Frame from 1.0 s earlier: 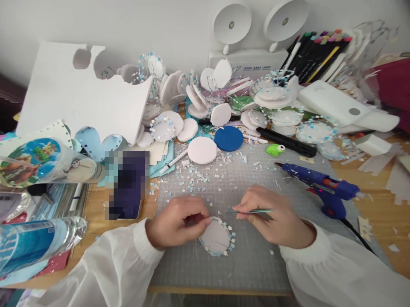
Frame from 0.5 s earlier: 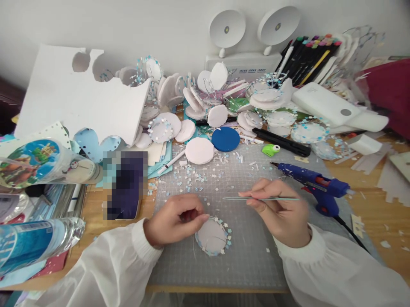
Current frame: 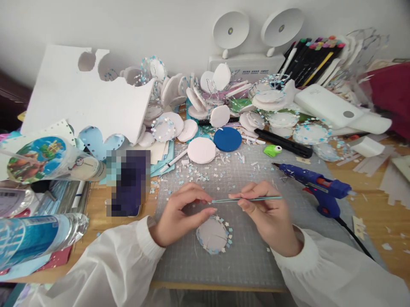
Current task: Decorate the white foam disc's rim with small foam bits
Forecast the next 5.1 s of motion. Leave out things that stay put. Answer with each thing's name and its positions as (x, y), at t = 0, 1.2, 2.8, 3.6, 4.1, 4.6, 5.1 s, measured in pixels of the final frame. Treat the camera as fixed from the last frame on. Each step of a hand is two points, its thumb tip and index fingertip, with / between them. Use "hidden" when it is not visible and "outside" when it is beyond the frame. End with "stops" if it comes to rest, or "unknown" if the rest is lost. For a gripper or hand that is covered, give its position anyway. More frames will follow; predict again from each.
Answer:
teal tweezers: (247, 200) (249, 209) (241, 224) (236, 201) stops
small blue foam bit: hidden (240, 239) (238, 260) (224, 217) (213, 206) stops
left hand: (215, 211)/(214, 205) (208, 202)/(209, 203) (151, 165)/(160, 177) (208, 218)/(210, 223) (214, 212)/(214, 207) (208, 207)/(210, 207) (211, 209)/(211, 208)
right hand: (239, 200)/(246, 203) (252, 201)/(255, 205) (239, 216)/(240, 214) (238, 191)/(239, 195) (238, 193)/(245, 195) (239, 194)/(245, 196) (238, 196)/(244, 197)

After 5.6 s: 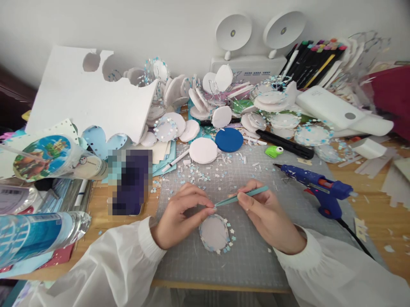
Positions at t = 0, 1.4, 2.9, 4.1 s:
teal tweezers: (241, 197) (274, 189) (192, 224) (201, 203)
blue hot glue gun: (320, 185) (320, 185) (303, 169) (263, 185)
small blue foam bit: (215, 206) (235, 192) (203, 191) (211, 191)
left hand: (214, 210)/(214, 208) (192, 191)/(193, 186) (207, 195)/(203, 211) (206, 200)/(202, 217)
right hand: (241, 193)/(246, 195) (267, 186)/(273, 186) (281, 178)/(301, 170) (252, 190)/(256, 190)

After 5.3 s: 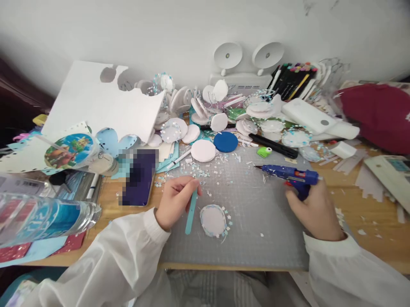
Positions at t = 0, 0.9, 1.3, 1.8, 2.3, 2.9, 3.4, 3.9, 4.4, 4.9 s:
teal tweezers: (192, 211) (270, 171) (242, 178) (237, 183) (237, 183) (236, 185) (237, 182) (241, 176) (255, 179) (251, 180)
left hand: (199, 180)/(201, 198) (217, 177)/(219, 192) (212, 207)/(208, 210) (213, 205)/(204, 211) (213, 204)/(206, 212) (213, 204)/(207, 211) (213, 204)/(207, 211) (214, 203)/(207, 211) (211, 201)/(202, 209) (210, 203)/(205, 211)
right hand: (289, 186)/(300, 181) (252, 172)/(251, 170) (236, 180)/(236, 183) (230, 185)/(229, 189) (230, 187)/(229, 188) (229, 188)/(228, 190) (230, 185)/(230, 188) (234, 178)/(235, 178) (237, 176)/(247, 178) (234, 177)/(237, 176)

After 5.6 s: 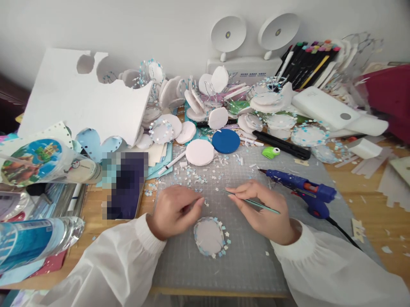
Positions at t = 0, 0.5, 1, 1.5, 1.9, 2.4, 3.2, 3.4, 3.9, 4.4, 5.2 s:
teal tweezers: (254, 203) (248, 219) (249, 212) (248, 211) (250, 197) (245, 202) (246, 197) (248, 198) (224, 207) (200, 215) (193, 223)
small white foam bit: (204, 200) (209, 201) (210, 198) (209, 202) (210, 204) (210, 203) (213, 199) (212, 192) hidden hidden hidden
left hand: (202, 202)/(203, 205) (209, 205)/(211, 207) (208, 205)/(211, 204) (209, 204)/(211, 207) (209, 206)/(211, 210) (210, 206)/(213, 208) (210, 204)/(213, 208) (210, 203)/(211, 210) (198, 196)/(190, 219) (188, 186)/(177, 211) (191, 187)/(197, 202)
right hand: (234, 197)/(237, 202) (233, 215)/(238, 222) (231, 213)/(239, 213) (231, 214)/(240, 212) (239, 195)/(244, 198) (231, 202)/(238, 199) (235, 196)/(249, 195) (233, 196)/(245, 196) (204, 216)/(202, 225) (217, 219)/(196, 210) (202, 236)/(183, 229)

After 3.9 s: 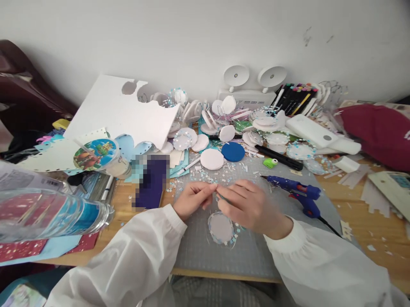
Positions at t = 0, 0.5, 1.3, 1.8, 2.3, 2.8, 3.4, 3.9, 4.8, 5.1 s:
teal tweezers: (237, 196) (219, 201) (213, 207) (197, 208) (195, 209) (198, 212) (201, 211) (206, 216) stops
blue hot glue gun: (297, 189) (297, 189) (297, 189) (297, 189) (297, 189) (299, 183) (255, 178) stops
small white foam bit: hidden hidden hidden hidden hidden (214, 188) (216, 185) (222, 191) stops
left hand: (218, 185)/(210, 205) (210, 178)/(199, 198) (212, 179)/(215, 192) (212, 184)/(210, 197) (211, 188)/(207, 200) (215, 192)/(208, 203) (217, 192)/(210, 205) (223, 198)/(214, 210) stops
right hand: (223, 200)/(221, 207) (233, 201)/(219, 191) (221, 217)/(208, 207) (237, 215)/(241, 224) (285, 212)/(291, 212) (287, 191)/(298, 187) (254, 190)/(261, 190) (251, 189)/(259, 190) stops

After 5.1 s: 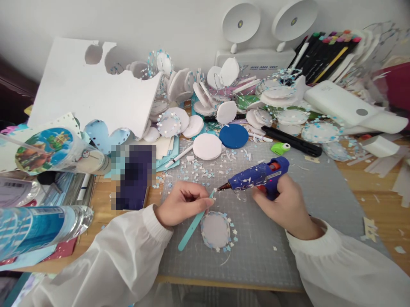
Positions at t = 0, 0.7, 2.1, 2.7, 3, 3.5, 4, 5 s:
teal tweezers: (194, 224) (194, 225) (197, 224) (268, 178) (252, 183) (244, 187) (244, 187) (241, 186)
blue hot glue gun: (259, 176) (258, 175) (319, 181) stops
small white foam bit: (215, 190) (215, 190) hidden (228, 187) (227, 204) (223, 211) stops
left hand: (216, 201)/(204, 215) (218, 202)/(204, 215) (209, 188)/(196, 211) (214, 198)/(210, 212) (213, 216)/(206, 223) (214, 215)/(207, 221) stops
right hand: (255, 187)/(261, 185) (255, 186)/(262, 186) (254, 208)/(243, 206) (248, 182)/(247, 180) (242, 187)/(244, 187) (235, 194)/(236, 194) (235, 193)/(236, 193) (234, 188)/(236, 191)

